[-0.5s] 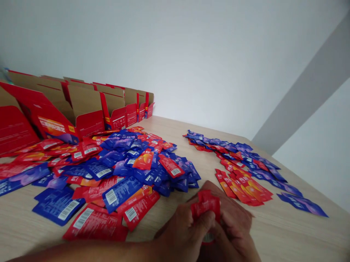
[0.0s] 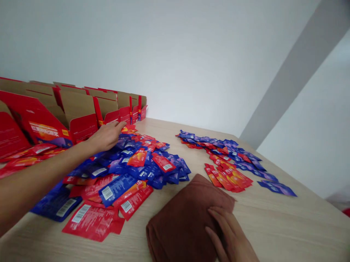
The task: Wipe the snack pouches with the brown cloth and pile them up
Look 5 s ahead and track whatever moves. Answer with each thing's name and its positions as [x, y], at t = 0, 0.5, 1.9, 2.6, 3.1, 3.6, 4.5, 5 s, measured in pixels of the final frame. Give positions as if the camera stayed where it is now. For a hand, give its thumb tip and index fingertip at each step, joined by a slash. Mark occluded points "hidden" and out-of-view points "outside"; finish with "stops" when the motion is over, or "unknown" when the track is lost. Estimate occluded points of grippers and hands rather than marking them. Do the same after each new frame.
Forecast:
brown cloth: [189, 222] [186, 221] [194, 222] [227, 241] [224, 237] [227, 242] [224, 235] [226, 239]
red snack pouch: [212, 176] [212, 176] [223, 179] [203, 219] [194, 194] [201, 219] [207, 214] [207, 220]
right hand: [213, 230]/[210, 213] [203, 230]/[203, 223] [207, 198]/[209, 192] [218, 200]/[224, 210] [218, 198]/[225, 208] stops

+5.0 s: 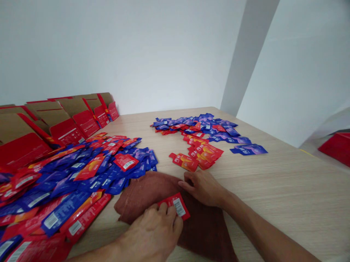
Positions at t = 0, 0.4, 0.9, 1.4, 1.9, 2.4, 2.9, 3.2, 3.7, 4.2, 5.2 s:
brown cloth: [189, 222] [177, 217] [176, 216] [174, 213] [176, 216] [182, 222] [185, 221] [182, 222] [184, 226] [183, 221] [162, 242]
red snack pouch: [184, 162] [184, 162] [184, 162] [184, 162] [188, 161] [188, 175] [170, 211] [152, 206] [164, 213] [162, 196] [165, 184]
right hand: [180, 182]/[189, 189] [179, 182]/[189, 188] [179, 182]/[189, 189] [180, 183]/[189, 189] [183, 203]/[199, 193] [184, 200]/[198, 193] [183, 196]/[197, 193] [183, 196]/[197, 192] [184, 196]/[196, 192] [183, 196]/[194, 192] [165, 198]/[166, 178]

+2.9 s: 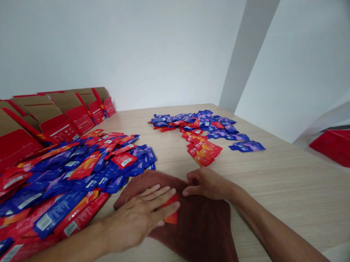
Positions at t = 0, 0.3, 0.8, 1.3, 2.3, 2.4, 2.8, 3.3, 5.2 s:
brown cloth: [184, 218] [181, 219] [183, 223] [182, 219] [162, 241] [161, 241] [151, 241] [169, 217] [162, 203]
red snack pouch: [170, 210] [151, 205] [164, 213] [161, 194] [165, 183] [162, 180] [149, 176] [167, 180] [140, 135]
left hand: [160, 222]/[177, 205] [142, 216]/[158, 197] [161, 202]/[175, 192] [154, 204]/[160, 202] [161, 189]/[163, 194] [160, 189]/[162, 193] [151, 178]/[150, 187] [163, 193]/[166, 199] [174, 139]/[173, 139]
right hand: [182, 194]/[196, 190] [182, 194]/[197, 190] [183, 193]/[196, 190] [182, 193]/[194, 189] [165, 197]/[165, 177] [165, 194]/[164, 174] [139, 221]/[152, 175] [171, 197]/[172, 174] [188, 196]/[187, 184]

